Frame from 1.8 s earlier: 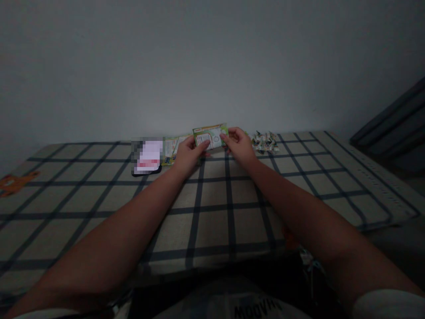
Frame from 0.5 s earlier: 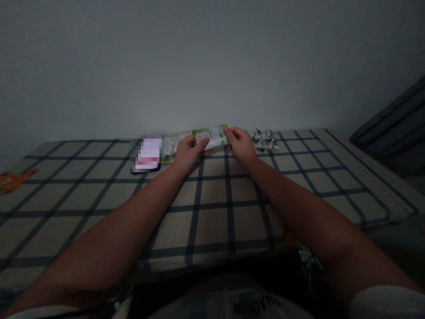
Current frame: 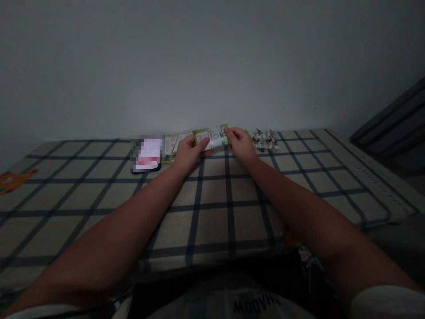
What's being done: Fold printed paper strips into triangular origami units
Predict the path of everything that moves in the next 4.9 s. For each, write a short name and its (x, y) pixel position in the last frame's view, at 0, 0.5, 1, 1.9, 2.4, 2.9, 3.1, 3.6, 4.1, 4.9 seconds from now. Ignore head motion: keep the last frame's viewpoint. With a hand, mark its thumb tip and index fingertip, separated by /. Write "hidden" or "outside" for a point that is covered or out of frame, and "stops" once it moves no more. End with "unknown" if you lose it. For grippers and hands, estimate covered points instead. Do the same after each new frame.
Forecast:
left hand: (212, 138)/(209, 138) (212, 139)/(210, 138) (207, 135)/(205, 135) (212, 139)/(210, 144) (210, 138)/(208, 143) (212, 139)/(210, 144) (211, 139)/(211, 142) (211, 139)/(210, 144) (207, 136)/(204, 143) (204, 134)/(201, 135)
right hand: (222, 125)/(223, 136) (222, 125)/(223, 136) (213, 134)/(216, 137) (215, 137)/(225, 143) (219, 130)/(222, 136) (221, 127)/(224, 135) (221, 126)/(225, 136) (218, 136)/(223, 141) stops

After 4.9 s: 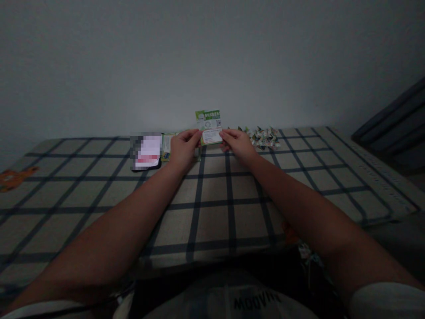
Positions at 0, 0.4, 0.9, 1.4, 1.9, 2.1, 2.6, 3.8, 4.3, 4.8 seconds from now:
green and white printed paper sheet: (209, 127) (209, 128) (206, 129) (209, 133) (211, 134) (212, 135) (214, 136) (214, 139) stops
left hand: (204, 131)/(201, 133) (203, 132)/(201, 133) (201, 132)/(197, 136) (205, 136)/(202, 140) (206, 135)/(205, 135) (207, 136)/(206, 139) (209, 138)/(208, 140) (208, 136)/(205, 137) stops
right hand: (218, 134)/(217, 133) (218, 135)/(219, 135) (216, 137)/(220, 137) (217, 133)/(218, 134) (218, 135)/(222, 134) (220, 133)/(222, 132) (221, 133)/(225, 131) (222, 127)/(225, 129) (224, 128)/(227, 130) (223, 123)/(224, 125)

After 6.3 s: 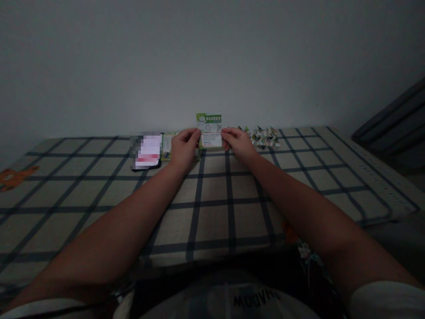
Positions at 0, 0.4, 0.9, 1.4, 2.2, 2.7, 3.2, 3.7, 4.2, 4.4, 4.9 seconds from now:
green and white printed paper sheet: (210, 130) (210, 130) (207, 129) (205, 132) (202, 133) (209, 138) (210, 141) (212, 145) stops
left hand: (200, 131)/(201, 131) (201, 130)/(200, 130) (198, 129)/(197, 131) (200, 130)/(199, 132) (201, 134)/(201, 133) (208, 135)/(206, 138) (211, 142)/(210, 142) (212, 140)/(210, 140) (211, 139)/(208, 140) (211, 140)/(208, 142) (208, 138)/(208, 139)
right hand: (219, 134)/(218, 133) (218, 135)/(218, 134) (218, 137)/(216, 137) (217, 142)/(214, 139) (211, 141)/(213, 140) (212, 136)/(220, 136) (215, 136)/(217, 137) (212, 139)/(215, 139) (213, 138)/(215, 138) (213, 139)/(215, 140) (213, 139)/(216, 134)

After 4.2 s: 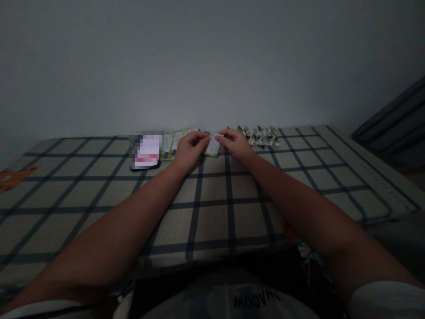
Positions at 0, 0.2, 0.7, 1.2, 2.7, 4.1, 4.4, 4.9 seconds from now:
green and white printed paper sheet: (213, 144) (214, 146) (212, 144) (213, 138) (211, 143) (211, 135) stops

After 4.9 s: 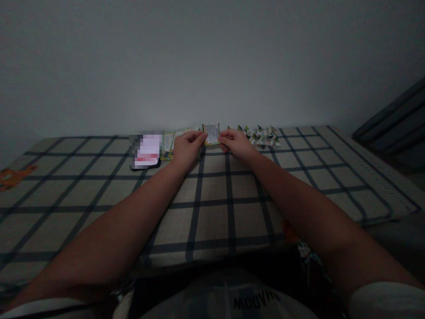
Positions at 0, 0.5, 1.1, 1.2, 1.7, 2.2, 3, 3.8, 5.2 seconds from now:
green and white printed paper sheet: (211, 135) (209, 134) (214, 141) (213, 142) (214, 149) (213, 147) (213, 148) (214, 146) (212, 143)

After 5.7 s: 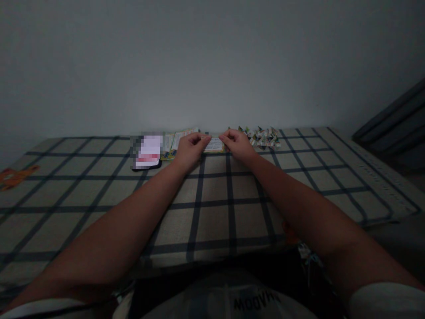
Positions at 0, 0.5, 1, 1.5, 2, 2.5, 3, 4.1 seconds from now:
right hand: (216, 135)/(222, 142) (216, 138)/(217, 139) (219, 137)/(219, 134) (208, 153)/(211, 146) (217, 141)/(216, 143) (217, 136)/(216, 137) stops

